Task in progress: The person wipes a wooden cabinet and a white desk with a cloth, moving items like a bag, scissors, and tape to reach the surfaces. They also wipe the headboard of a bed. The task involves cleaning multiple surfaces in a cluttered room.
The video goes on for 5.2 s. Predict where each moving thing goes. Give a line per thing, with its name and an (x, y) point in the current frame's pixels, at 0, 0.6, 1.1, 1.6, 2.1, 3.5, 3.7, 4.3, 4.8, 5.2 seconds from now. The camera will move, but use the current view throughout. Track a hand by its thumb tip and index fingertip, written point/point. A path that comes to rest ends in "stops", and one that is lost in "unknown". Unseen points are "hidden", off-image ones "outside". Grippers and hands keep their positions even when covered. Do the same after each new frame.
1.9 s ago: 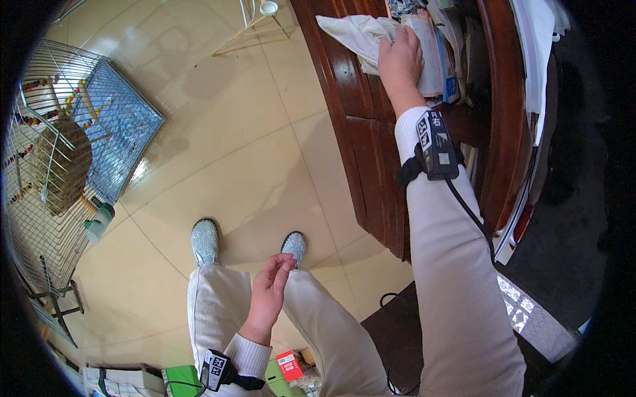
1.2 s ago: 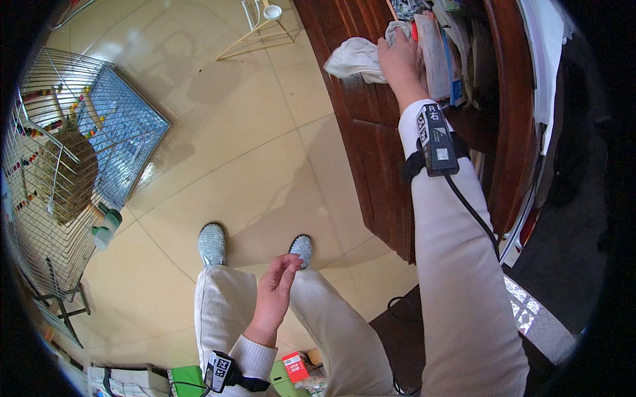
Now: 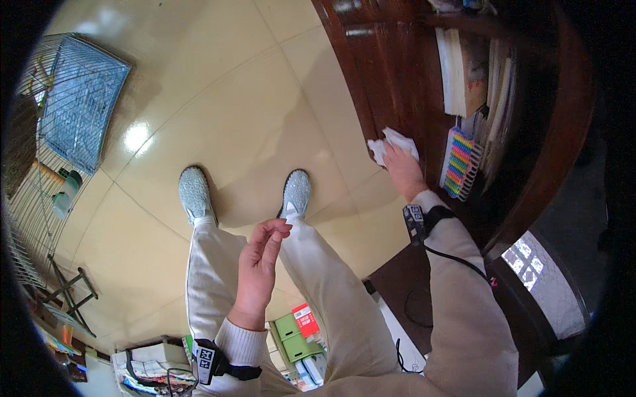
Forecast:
white cloth: (393, 145) (336, 255) (204, 383) (154, 389) hidden (135, 392) (133, 393) outside hidden hidden
wire birdcage with blue base: (62, 134) (62, 134) (62, 134) (62, 134) (47, 114) (283, 128) (304, 127) (327, 125) (355, 111) (355, 111)
left hand: (280, 233)/(286, 224) (309, 279)/(302, 261) (171, 383)/(182, 358) (142, 389)/(138, 374) (156, 387)/(158, 376) (119, 389)/(115, 377) (118, 392)/(112, 379) outside/(123, 390) unknown
right hand: (390, 164)/(387, 157) (353, 271)/(357, 248) (251, 369)/(242, 353) (41, 314)/(29, 287) unknown

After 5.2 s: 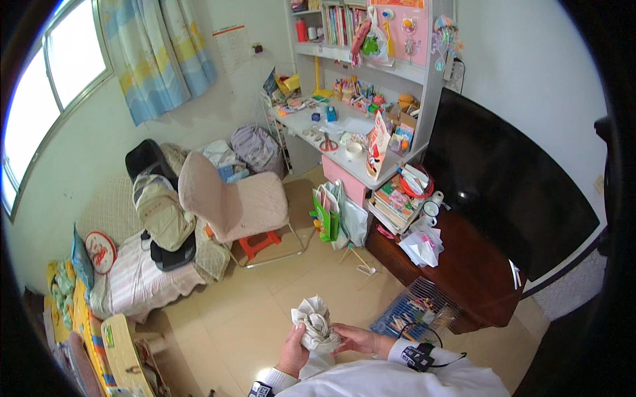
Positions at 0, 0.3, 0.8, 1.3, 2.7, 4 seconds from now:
white cloth: (316, 326) (296, 302) (279, 242) (314, 207) (302, 180) (306, 180)
red and white snack bag: (377, 145) (377, 145) (377, 145) (377, 145) (378, 143) (463, 243)
left hand: (309, 332)/(308, 317) (276, 302)/(286, 292) (262, 241)/(275, 239) (302, 195)/(313, 201) (298, 169)/(303, 176) (302, 168)/(305, 175)
right hand: (333, 330)/(322, 328) (320, 299)/(318, 292) (286, 222)/(282, 218) (324, 198)/(318, 202) (385, 162)/(387, 163) (470, 257)/(476, 261)

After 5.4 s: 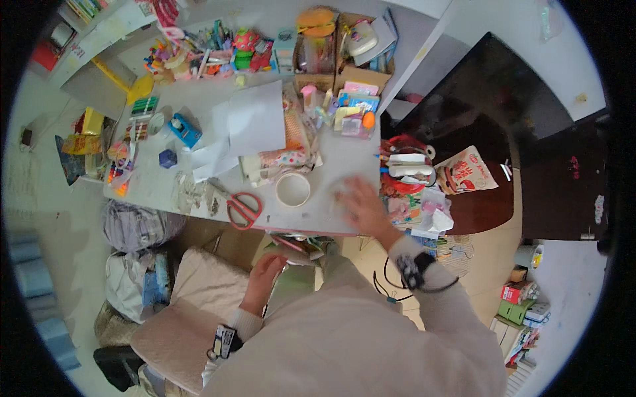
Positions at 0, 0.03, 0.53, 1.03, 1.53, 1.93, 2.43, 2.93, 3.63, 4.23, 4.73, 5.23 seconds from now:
white cloth: (348, 197) (347, 181) (362, 204) (290, 207) (332, 217) (318, 216) (221, 222) (164, 204) (232, 235) (327, 217) (323, 213) (322, 215)
white tape roll: (293, 190) (293, 190) (299, 186) (321, 164) stops
red-handled scissors: (240, 206) (240, 206) (240, 206) (240, 206) (245, 202) (260, 182) (224, 193) (224, 193) (224, 193) (258, 196) (254, 210) (247, 149)
left hand: (278, 260)/(281, 253) (280, 259)/(282, 252) (298, 209)/(296, 196) (271, 206)/(268, 192) (258, 224)/(248, 205) (273, 206)/(266, 187) (245, 300)/(241, 294) (262, 318)/(260, 316) (228, 273)/(224, 266) (268, 210)/(255, 187) (257, 226)/(246, 204) (251, 165)/(239, 145)
right hand: (348, 208)/(339, 188) (349, 197)/(341, 176) (364, 229)/(358, 209) (303, 213)/(286, 197) (345, 235)/(329, 219) (336, 228)/(320, 212) (246, 231)/(223, 224) (174, 204)/(156, 199) (261, 241)/(239, 243) (345, 231)/(337, 213) (333, 226)/(331, 209) (331, 228)/(329, 211)

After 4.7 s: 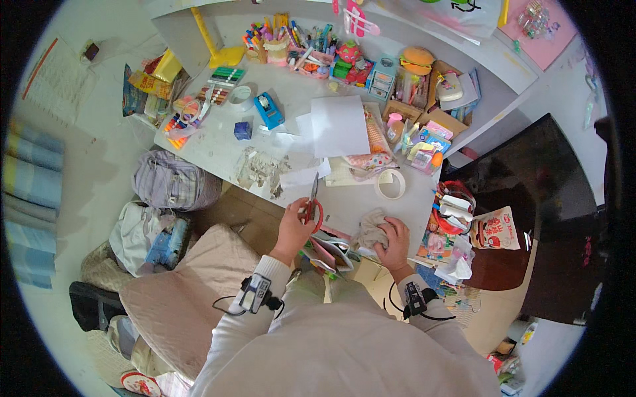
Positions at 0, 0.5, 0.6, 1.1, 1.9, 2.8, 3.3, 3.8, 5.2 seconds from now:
white cloth: (372, 229) (370, 231) (369, 231) (369, 229) (228, 181) (230, 149) (171, 154) (184, 153) (160, 150)
red-handled scissors: (313, 206) (332, 148) (341, 143) (348, 151) stops
pink translucent plastic wrapper: (182, 132) (182, 132) (182, 132) (182, 132) (182, 132) (182, 132) (182, 132) (182, 132) (217, 185)
left hand: (311, 222)/(306, 199) (329, 165)/(326, 143) (339, 158)/(336, 140) (328, 228)/(327, 217) (236, 195)/(223, 185) (232, 161)/(222, 141) (172, 153)/(168, 155) (188, 153)/(180, 154) (162, 147)/(160, 149)
right hand: (377, 244)/(381, 227) (374, 245)/(379, 228) (374, 245)/(379, 228) (371, 240)/(376, 222) (323, 225)/(317, 211) (334, 230)/(325, 219) (338, 234)/(330, 222) (312, 225)/(304, 214) (241, 181)/(237, 174)

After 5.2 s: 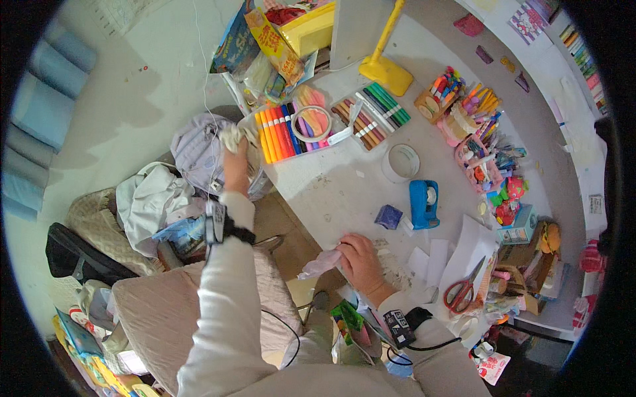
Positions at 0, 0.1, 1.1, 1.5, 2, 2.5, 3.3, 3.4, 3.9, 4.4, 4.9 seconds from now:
white cloth: (237, 137) (252, 161) (234, 156) (297, 226) (356, 294) (376, 324) (362, 307) (344, 296) (354, 217) (363, 218) (366, 219)
pink translucent plastic wrapper: (321, 263) (320, 263) (320, 261) (321, 258) (346, 265) (385, 305) (408, 312) (404, 308) (390, 236) (346, 152) (346, 132)
left hand: (243, 138)/(237, 133) (262, 163)/(251, 155) (237, 159)/(233, 154) (307, 234)/(304, 219) (367, 300)/(364, 286) (385, 333)/(381, 316) (364, 316)/(355, 299) (353, 308)/(344, 291) (357, 231)/(345, 211) (365, 231)/(353, 209) (366, 235)/(354, 211)
right hand: (342, 258)/(341, 248) (342, 257)/(341, 247) (342, 254)/(341, 245) (345, 248)/(344, 242) (364, 266)/(360, 262) (394, 307)/(387, 301) (410, 325)/(411, 321) (408, 322)/(408, 318) (401, 252)/(402, 246) (350, 150)/(348, 145) (354, 128)/(350, 124)

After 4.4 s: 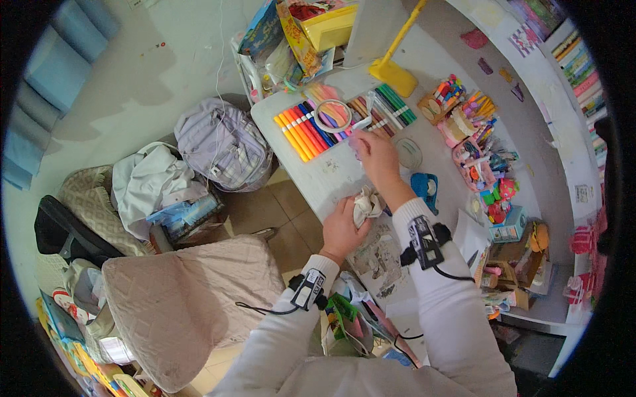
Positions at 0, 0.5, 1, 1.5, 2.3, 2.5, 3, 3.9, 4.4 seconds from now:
white cloth: (367, 205) (369, 207) (364, 208) (344, 195) (365, 306) (395, 325) (413, 369) (388, 316) (395, 355)
pink translucent plastic wrapper: (356, 142) (355, 125) (380, 120) (380, 120) hidden hidden hidden hidden hidden
left hand: (368, 218)/(358, 197) (369, 222)/(358, 198) (369, 218)/(358, 195) (351, 202)/(337, 191) (375, 311)/(366, 298) (406, 329)/(394, 316) (408, 387)/(411, 366) (313, 370)/(315, 365) (316, 365)/(318, 360)
right hand: (359, 140)/(358, 135) (362, 122)/(360, 117) (378, 202)/(377, 191) (392, 330)/(389, 325) (412, 384)/(412, 382) (413, 386)/(413, 383) (408, 379)/(408, 365) (391, 334)/(391, 327) (401, 357)/(399, 350)

